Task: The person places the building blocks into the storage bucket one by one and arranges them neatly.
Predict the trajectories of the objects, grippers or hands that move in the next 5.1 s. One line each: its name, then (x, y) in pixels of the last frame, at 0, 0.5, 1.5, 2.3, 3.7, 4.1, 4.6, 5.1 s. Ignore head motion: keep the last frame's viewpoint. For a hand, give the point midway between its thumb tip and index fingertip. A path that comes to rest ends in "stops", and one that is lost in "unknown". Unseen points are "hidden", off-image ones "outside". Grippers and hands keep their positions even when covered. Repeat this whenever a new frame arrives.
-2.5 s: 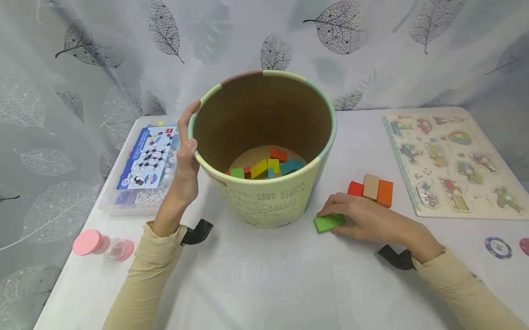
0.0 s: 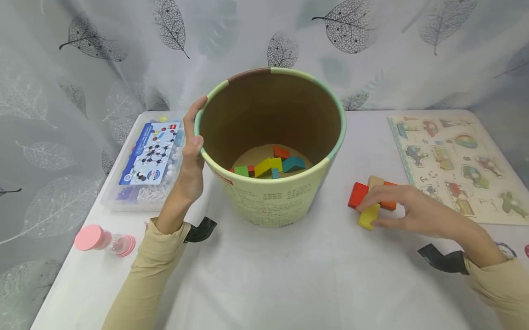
yellow rectangular block: (369, 215) (363, 210) (370, 190) (292, 98) hidden hidden hidden hidden
red rectangular block: (358, 194) (358, 194) (358, 194) (358, 194) (358, 194) (358, 194) (353, 191) (365, 167)
right hand: (371, 219) (365, 214) (367, 193) (291, 100) (390, 114) (363, 183) (350, 194) (363, 170)

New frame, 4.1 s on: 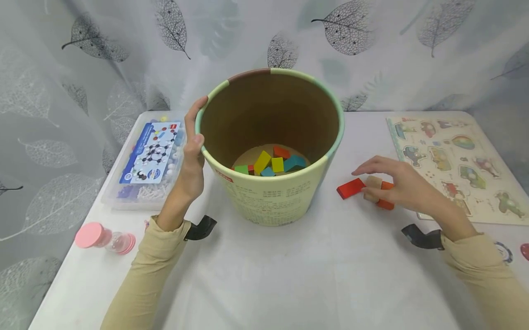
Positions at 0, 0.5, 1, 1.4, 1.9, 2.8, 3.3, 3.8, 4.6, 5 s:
red rectangular block: (350, 188) (350, 190) (362, 166) (379, 97) (313, 95) (256, 169) stops
plain wooden block: (373, 187) (373, 187) (373, 187) (373, 187) (373, 187) (373, 187) (373, 187) (370, 187) (377, 113) (305, 101)
right hand: (362, 183) (349, 193) (362, 169) (377, 103) (315, 97) (354, 115) (376, 183) (372, 191) (380, 119) (310, 108)

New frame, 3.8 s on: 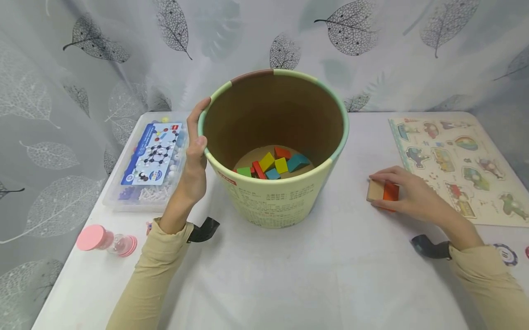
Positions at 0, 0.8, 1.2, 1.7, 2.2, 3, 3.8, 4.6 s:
plain wooden block: (375, 190) (385, 115) (313, 105) (292, 172) stops
right hand: (375, 192) (385, 120) (315, 110) (300, 111) (358, 104) (392, 205) (393, 191) unknown

